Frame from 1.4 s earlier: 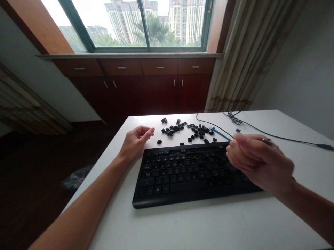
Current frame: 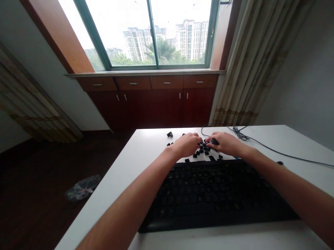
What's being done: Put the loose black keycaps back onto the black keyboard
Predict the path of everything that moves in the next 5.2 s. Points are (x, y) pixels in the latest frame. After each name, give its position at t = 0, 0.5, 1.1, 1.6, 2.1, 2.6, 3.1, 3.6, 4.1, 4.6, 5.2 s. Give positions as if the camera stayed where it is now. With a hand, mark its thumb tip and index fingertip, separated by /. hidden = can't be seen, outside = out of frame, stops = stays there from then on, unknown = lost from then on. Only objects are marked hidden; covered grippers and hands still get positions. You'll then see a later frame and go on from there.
black-handled wire keycap puller: (214, 142) (211, 144) (219, 139) (292, 152) (302, 170) (287, 169) (287, 170) (287, 171) (249, 177) (255, 204) (250, 209)
black keycap: hidden hidden (195, 149) (204, 156) (216, 166) (220, 177) (221, 178) (221, 175) (195, 158) (182, 164) hidden
black keycap: hidden hidden (207, 141) (265, 154) (272, 159) (269, 147) (268, 149) (270, 152) (252, 170) (233, 190) (228, 194)
right hand: (208, 145)/(207, 143) (205, 148)/(204, 145) (210, 142)/(208, 140) (271, 159)/(262, 153) (279, 159)/(268, 157) (272, 146)/(264, 147) (273, 148)/(264, 148) (272, 149)/(267, 152) (235, 186)/(234, 183) (243, 199)/(231, 191) (237, 202)/(228, 194)

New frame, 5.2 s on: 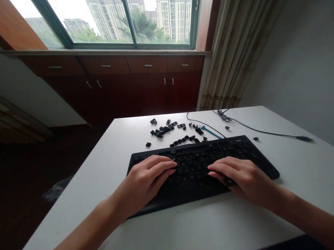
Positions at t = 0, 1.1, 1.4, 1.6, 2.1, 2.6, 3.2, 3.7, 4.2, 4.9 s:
black-handled wire keycap puller: (229, 181) (238, 180) (231, 192) (233, 195) (234, 195) (252, 146) (245, 169) (259, 153) (241, 160) (222, 161)
black keycap: (210, 172) (218, 172) (211, 182) (211, 182) (212, 182) hidden hidden hidden hidden hidden
left hand: (170, 172)/(178, 165) (171, 172)/(179, 166) (170, 172)/(178, 166) (170, 172)/(178, 165) (171, 172)/(179, 166) (171, 172)/(179, 166) (171, 172)/(178, 166) (171, 172)/(178, 166) (171, 171)/(177, 165) (157, 153)/(165, 147)
right hand: (218, 177)/(210, 171) (226, 178)/(215, 171) (221, 188)/(211, 183) (229, 187)/(210, 183) (225, 186)/(211, 185) (237, 147)/(237, 159) (248, 173)/(237, 167) (235, 150)/(250, 173) (212, 152)/(227, 180) (212, 162)/(203, 157)

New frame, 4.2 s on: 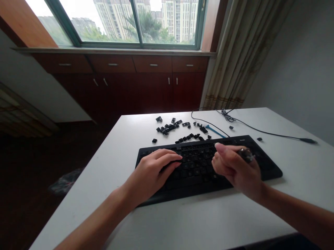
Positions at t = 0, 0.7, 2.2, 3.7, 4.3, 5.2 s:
black-handled wire keycap puller: (246, 155) (226, 158) (186, 140) (186, 152) (197, 155) (175, 145)
black keycap: hidden (170, 148) (168, 150) (171, 153) (167, 149) (159, 157)
left hand: (178, 165)/(183, 160) (165, 147)/(172, 142) (166, 145)/(172, 141) (171, 148)/(177, 142) (165, 145)/(171, 140) (159, 140)/(167, 140)
right hand: (219, 146)/(233, 174) (217, 158)/(207, 154) (171, 146)/(169, 143) (187, 153)/(173, 145) (196, 155)/(185, 151) (166, 155)/(160, 144)

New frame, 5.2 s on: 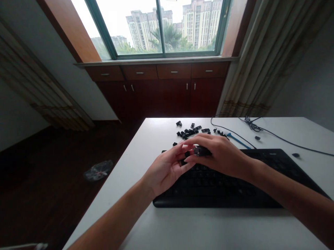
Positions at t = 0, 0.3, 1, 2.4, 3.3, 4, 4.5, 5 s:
black-handled wire keycap puller: (200, 151) (225, 128) (203, 152) (214, 158) (227, 159) (221, 158) (230, 164) (230, 166)
black keycap: (184, 161) (178, 156) (182, 156) hidden (184, 160) stops
left hand: (184, 145)/(191, 145) (180, 143)/(186, 143) (176, 141)/(184, 142) (193, 153)/(196, 149) (189, 149)/(194, 148) stops
right hand: (191, 160)/(186, 148) (206, 122)/(226, 143) (189, 157)/(184, 151) (201, 162)/(194, 152) (219, 163)/(212, 161) (212, 160)/(210, 158) (221, 165)/(212, 163) (227, 166)/(213, 164)

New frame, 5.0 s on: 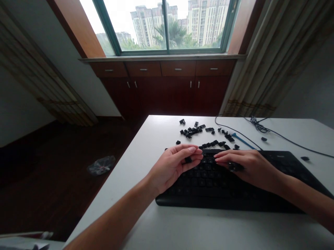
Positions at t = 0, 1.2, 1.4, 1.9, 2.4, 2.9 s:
black-handled wire keycap puller: (235, 167) (252, 136) (258, 130) (224, 145) (224, 150) (218, 157)
black keycap: (188, 160) (187, 155) (189, 154) (193, 150) (195, 148) (197, 148)
left hand: (194, 148)/(199, 148) (189, 159)/(196, 145) (191, 158)/(197, 146) (192, 148)/(197, 144) (193, 146)/(198, 144) (194, 145)/(200, 146)
right hand: (232, 167)/(217, 164) (228, 134)/(247, 153) (224, 126)/(239, 149) (208, 141)/(224, 159) (206, 152)/(203, 145) (203, 158)/(199, 147)

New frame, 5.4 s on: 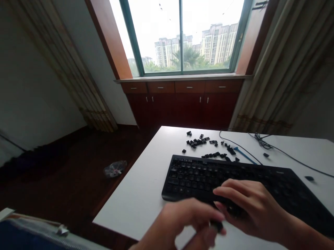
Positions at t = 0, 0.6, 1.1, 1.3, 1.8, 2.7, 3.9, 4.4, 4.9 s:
black-handled wire keycap puller: (234, 208) (249, 175) (258, 166) (268, 160) (240, 177) (239, 175) (253, 140) (238, 139) (224, 151)
black keycap: (216, 225) (229, 160) (238, 156) (245, 152) (223, 169) hidden hidden hidden hidden
left hand: (215, 208)/(223, 201) (226, 160)/(230, 158) (223, 158)/(227, 154) (197, 151)/(200, 145) (184, 142)/(186, 145) (185, 144)/(186, 152) (178, 138)/(183, 145) (181, 141)/(181, 142) (210, 155)/(210, 149)
right hand: (222, 204)/(216, 195) (235, 168)/(231, 154) (240, 162)/(238, 155) (246, 159)/(247, 153) (230, 173)/(222, 170) (236, 175)/(224, 172) (229, 139)/(244, 160) (222, 135)/(229, 146) (218, 157)/(214, 150)

